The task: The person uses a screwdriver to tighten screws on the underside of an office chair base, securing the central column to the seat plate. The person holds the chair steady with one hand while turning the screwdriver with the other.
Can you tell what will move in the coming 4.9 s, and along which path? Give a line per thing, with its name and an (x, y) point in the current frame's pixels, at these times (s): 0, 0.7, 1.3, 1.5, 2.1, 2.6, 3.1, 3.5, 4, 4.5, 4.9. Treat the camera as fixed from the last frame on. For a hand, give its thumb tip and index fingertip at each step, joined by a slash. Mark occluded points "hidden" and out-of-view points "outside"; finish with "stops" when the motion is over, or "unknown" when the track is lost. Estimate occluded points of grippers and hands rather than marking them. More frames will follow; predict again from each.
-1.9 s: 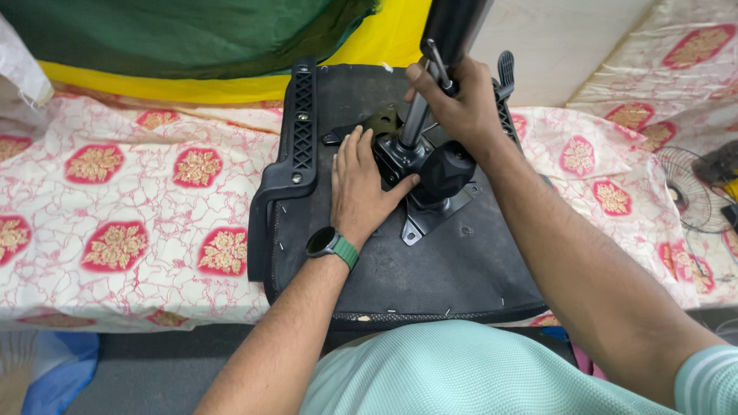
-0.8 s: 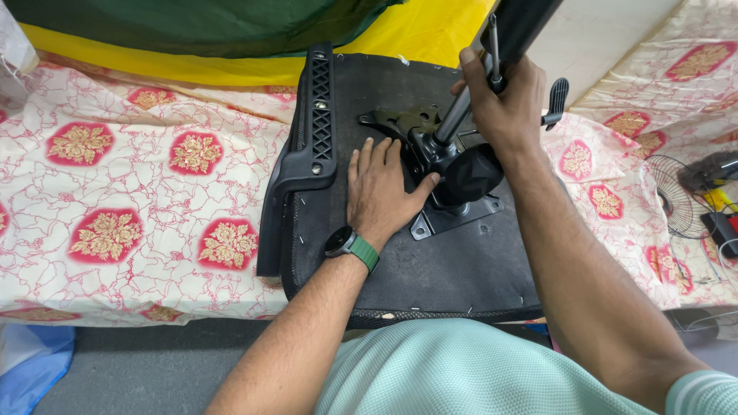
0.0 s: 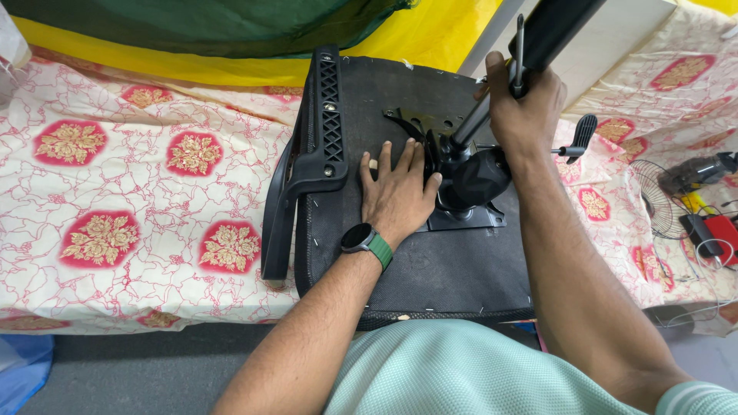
black-handled screwdriver: (519, 85) (520, 83) (531, 114) (557, 148) (507, 206) (494, 213) (497, 209) (504, 206) stops
black seat plate mechanism with chair column: (464, 165) (464, 162) (460, 161) (459, 161) (451, 175) stops
left hand: (434, 178)/(416, 146) (433, 176)/(415, 145) (432, 192)/(419, 163) (431, 193)/(420, 170) (420, 204)/(410, 183) (411, 209)/(406, 196) (413, 207)/(405, 194) (413, 206)/(410, 187) (412, 209)/(407, 193) (410, 208)/(406, 205) (408, 206)/(407, 204)
right hand: (493, 53)/(493, 78) (491, 52)/(493, 77) (491, 101)/(507, 87) (525, 118)/(522, 122) (479, 213)/(486, 210) (478, 213)/(485, 206) (479, 213)/(485, 209) (482, 213)/(486, 209) (492, 220)/(484, 213) stops

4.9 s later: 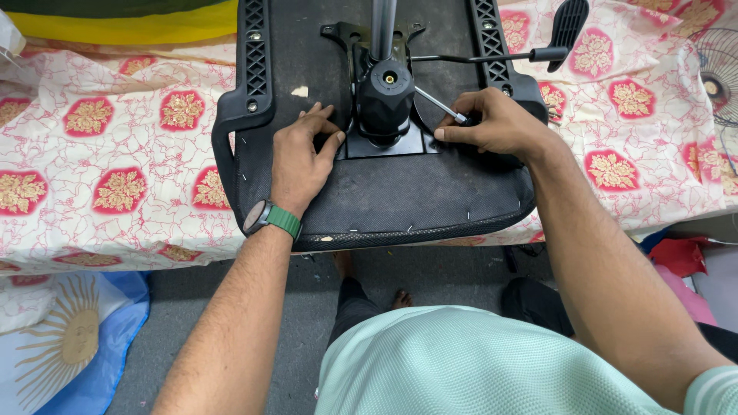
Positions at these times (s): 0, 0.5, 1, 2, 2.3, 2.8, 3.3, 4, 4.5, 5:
black-handled screwdriver: (465, 120) (466, 119) (467, 119) (495, 82) outside outside outside (495, 124) (471, 121) (473, 117)
left hand: (338, 134)/(338, 131) (339, 136)/(338, 135) (341, 135)/(337, 135) (346, 131)/(334, 134) (345, 127)/(331, 129) (344, 125)/(329, 128) (340, 123)/(329, 128) (349, 127)/(336, 122) (354, 121)/(340, 128) (352, 121)/(341, 120)
right hand: (438, 138)/(446, 133) (443, 142)/(444, 132) (440, 145)/(444, 135) (479, 30)/(471, 78) outside outside outside (462, 134)/(460, 130) (440, 135)/(444, 129) (440, 134)/(446, 133)

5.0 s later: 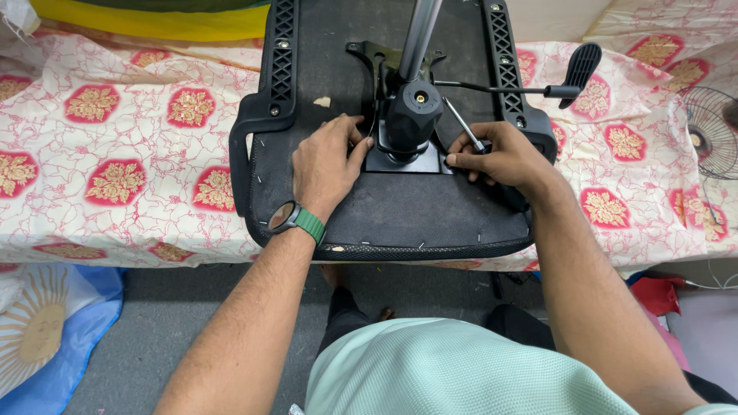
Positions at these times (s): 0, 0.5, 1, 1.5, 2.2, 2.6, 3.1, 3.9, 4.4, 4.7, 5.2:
left hand: (368, 141)/(357, 138) (369, 145)/(356, 150) (369, 136)/(358, 139) (368, 140)/(355, 146) (371, 145)/(357, 139) (369, 146)/(356, 139) (358, 136)/(352, 139) (349, 151)/(343, 150) (349, 150)/(343, 151) (350, 151)/(344, 152) (348, 145)/(348, 143)
right hand: (450, 161)/(454, 160) (452, 164)/(454, 161) (451, 163)/(453, 162) (450, 163)/(452, 164) (452, 157)/(453, 157) (457, 144)/(458, 151) (454, 146)/(456, 148) (448, 153)/(455, 155) (447, 154)/(453, 155) (449, 154)/(456, 154) (453, 149)/(458, 155)

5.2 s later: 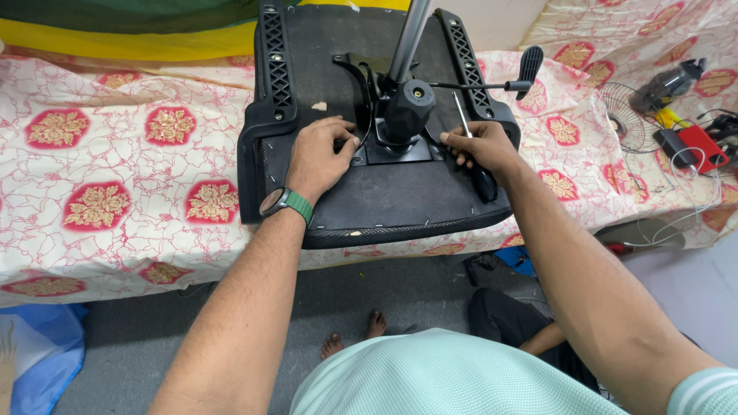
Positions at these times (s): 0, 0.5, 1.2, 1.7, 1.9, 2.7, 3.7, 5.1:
black-handled screwdriver: (473, 143) (471, 148) (476, 151) (536, 133) (549, 135) (520, 176) (525, 166) (475, 136)
small metal screw: hidden hidden hidden hidden hidden hidden (511, 157) (443, 149)
left hand: (354, 140)/(353, 139) (358, 134)/(353, 132) (414, 157)/(364, 104) (414, 156)/(369, 107) (414, 158)/(368, 111) (414, 158)/(364, 112) (411, 159)/(357, 114) (410, 165)/(353, 108)
right hand: (443, 139)/(447, 145) (449, 134)/(445, 150) (462, 132)/(448, 147) (545, 103)/(518, 113) (562, 105)/(537, 113) (511, 158)/(508, 161) (511, 161)/(515, 164) (450, 144)/(444, 132)

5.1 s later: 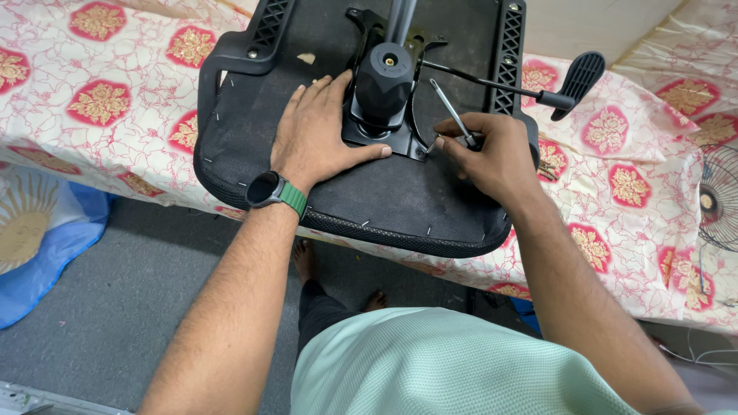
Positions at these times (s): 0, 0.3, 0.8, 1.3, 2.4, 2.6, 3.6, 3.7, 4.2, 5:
black-handled screwdriver: (474, 142) (466, 142) (464, 144) (464, 144) (478, 143) (479, 148) (536, 104) (552, 96) (503, 84) (499, 81)
left hand: (389, 156)/(343, 71) (391, 148)/(346, 69) (392, 148)/(346, 64) (391, 132)/(372, 115) (431, 154)/(426, 138) (433, 155)/(426, 141) (431, 155)/(421, 145) stops
right hand: (439, 143)/(440, 128) (433, 147)/(431, 130) (429, 150)/(428, 135) (425, 156)/(433, 144) (467, 141)/(455, 124) (482, 157)/(478, 119) (507, 114)/(491, 102) (514, 103)/(495, 105) (470, 102)/(458, 117) (467, 99)/(455, 115)

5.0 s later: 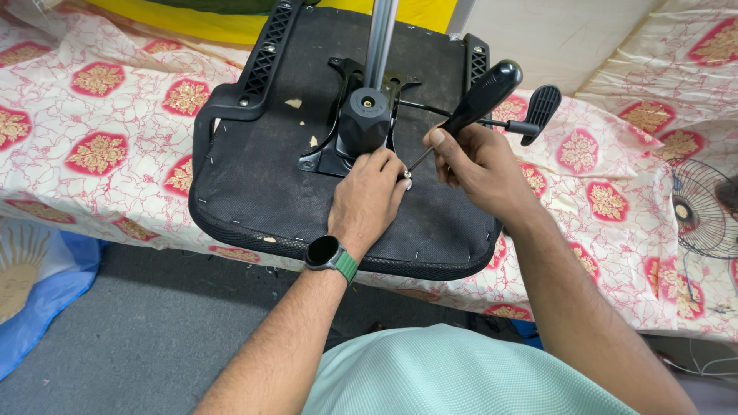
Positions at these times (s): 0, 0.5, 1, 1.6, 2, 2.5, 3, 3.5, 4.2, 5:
black-handled screwdriver: (462, 115) (455, 118) (449, 111) (443, 106) (440, 102) (451, 105) (442, 108) (436, 103) (438, 104) (438, 112)
right hand: (436, 132)/(428, 147) (422, 142)/(428, 156) (414, 141)/(421, 132) (441, 122)/(434, 96) (425, 123)/(436, 105) (427, 124)/(435, 96) (415, 129)/(435, 109) (427, 124)/(425, 92) (417, 123)/(428, 87) (411, 135)/(414, 119)

